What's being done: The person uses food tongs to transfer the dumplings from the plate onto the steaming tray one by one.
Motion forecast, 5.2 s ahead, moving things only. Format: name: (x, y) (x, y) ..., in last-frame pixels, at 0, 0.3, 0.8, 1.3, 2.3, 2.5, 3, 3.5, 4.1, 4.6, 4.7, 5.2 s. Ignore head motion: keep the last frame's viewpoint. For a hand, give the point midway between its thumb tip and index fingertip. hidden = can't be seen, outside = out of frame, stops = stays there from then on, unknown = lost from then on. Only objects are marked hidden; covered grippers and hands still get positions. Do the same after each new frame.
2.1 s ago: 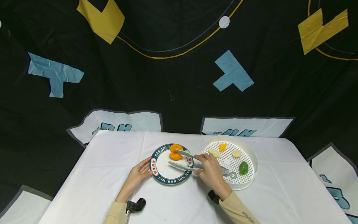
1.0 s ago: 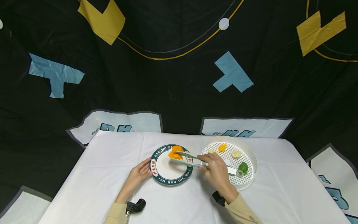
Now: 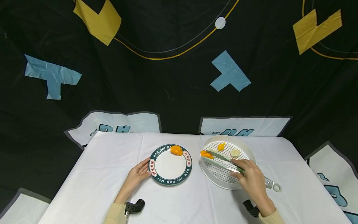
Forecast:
green and steel food tongs: (237, 169) (249, 173) (258, 176) (258, 177) (229, 166) (220, 163) (205, 160) (199, 160) (200, 162) (203, 161) (206, 161) (222, 165)
orange dumpling: (207, 154) (218, 156) (228, 159) stops
orange dumpling: (176, 150) (176, 150) (176, 150) (176, 150) (176, 150) (176, 150) (176, 150) (176, 150) (174, 153) (176, 151) (178, 151) (191, 152)
right hand: (226, 166) (237, 169) (245, 171) (245, 171) (218, 162) (210, 161) (196, 158) (190, 157) (189, 158) (194, 158) (196, 158) (212, 162)

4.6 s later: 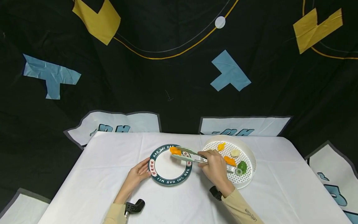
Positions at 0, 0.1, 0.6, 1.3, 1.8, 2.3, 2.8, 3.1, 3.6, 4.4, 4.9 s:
green and steel food tongs: (203, 161) (206, 161) (222, 164) (244, 175) (251, 180) (250, 181) (249, 179) (244, 177) (231, 176) (205, 181) (197, 185)
orange dumpling: (176, 151) (178, 151) (191, 152) (212, 157) (217, 162) (217, 164) stops
right hand: (194, 158) (196, 158) (212, 162) (232, 171) (237, 175) (237, 176) (235, 174) (231, 172) (219, 172) (198, 175) (192, 179)

